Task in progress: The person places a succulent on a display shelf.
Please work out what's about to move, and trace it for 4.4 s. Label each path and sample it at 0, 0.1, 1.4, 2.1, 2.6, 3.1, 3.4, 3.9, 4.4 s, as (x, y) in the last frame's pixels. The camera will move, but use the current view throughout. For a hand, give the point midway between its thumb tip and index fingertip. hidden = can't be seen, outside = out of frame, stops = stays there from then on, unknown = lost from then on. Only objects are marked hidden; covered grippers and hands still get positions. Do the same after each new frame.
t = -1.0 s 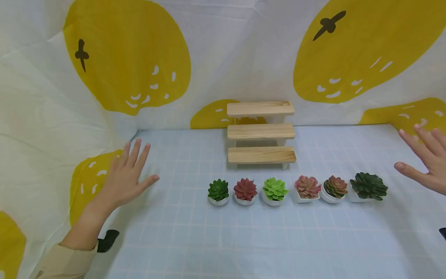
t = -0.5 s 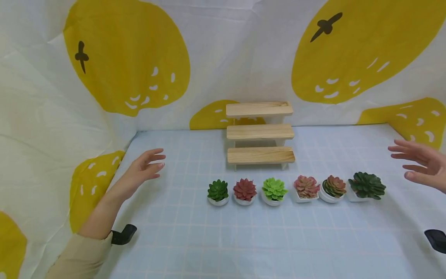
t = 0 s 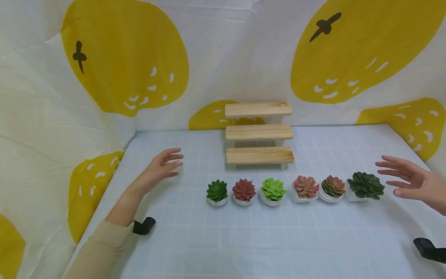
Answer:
dark green succulent in square white pot: (364, 188) (364, 188) (364, 188) (364, 186) (371, 166) (369, 143) (360, 133) (344, 118) (322, 108)
left hand: (179, 158) (184, 157) (223, 154) (227, 154) stops
right hand: (385, 172) (382, 174) (366, 189) (368, 188) (372, 168) (369, 146) (362, 138) (346, 122) (323, 112)

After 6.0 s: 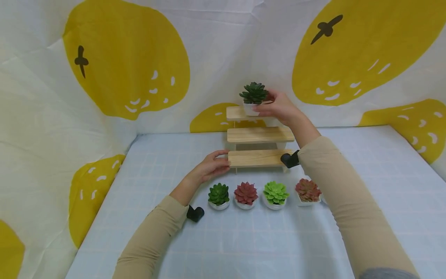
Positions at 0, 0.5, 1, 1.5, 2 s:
dark green succulent in square white pot: (254, 98) (245, 99) stops
right hand: (254, 100) (247, 100) (243, 100) (246, 99) (261, 99)

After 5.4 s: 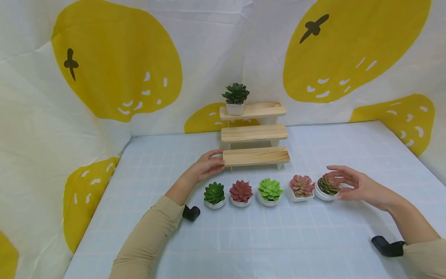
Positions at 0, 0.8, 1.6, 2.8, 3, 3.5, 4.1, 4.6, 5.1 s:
orange-green succulent in round white pot: (327, 187) (328, 187) (326, 178) (318, 146) (315, 139) (308, 125) (295, 115) (279, 105) (269, 103)
right hand: (335, 182) (330, 188) (329, 177) (322, 146) (319, 138) (310, 124) (296, 113) (280, 104) (268, 102)

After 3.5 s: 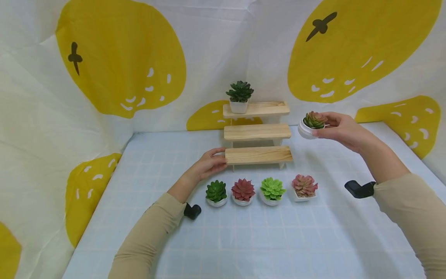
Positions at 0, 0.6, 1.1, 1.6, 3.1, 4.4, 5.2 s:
orange-green succulent in round white pot: (312, 125) (299, 114) (283, 104) (273, 101) (270, 99) stops
right hand: (314, 123) (300, 112) (284, 103) (273, 100) (281, 99) (313, 151) (315, 182)

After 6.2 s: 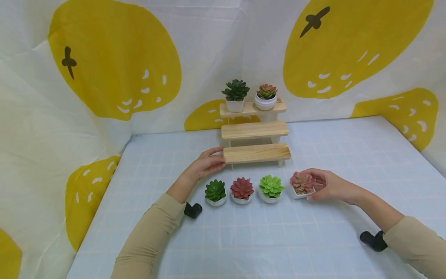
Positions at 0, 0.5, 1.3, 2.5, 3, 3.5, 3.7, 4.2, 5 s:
pink succulent in square white pot: (302, 184) (301, 176) (284, 151) (247, 124) (241, 122) stops
right hand: (304, 188) (303, 178) (287, 153) (249, 128) (244, 124) (242, 124) (242, 123) (249, 122) (269, 144)

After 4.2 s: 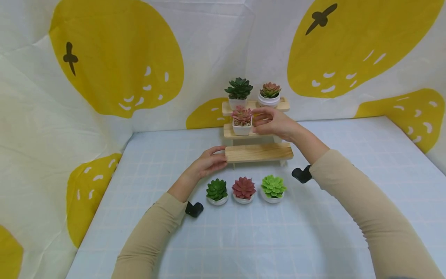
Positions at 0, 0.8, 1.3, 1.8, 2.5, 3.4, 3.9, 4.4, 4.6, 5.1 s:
light green succulent in round white pot: (273, 188) (273, 188) (273, 188) (273, 188) (273, 188) (273, 187) (276, 180) (277, 171) (277, 165) (281, 150)
right hand: (252, 121) (272, 143) (283, 165) (282, 181) (274, 191) (275, 190) (276, 182) (278, 172) (279, 167) (282, 152)

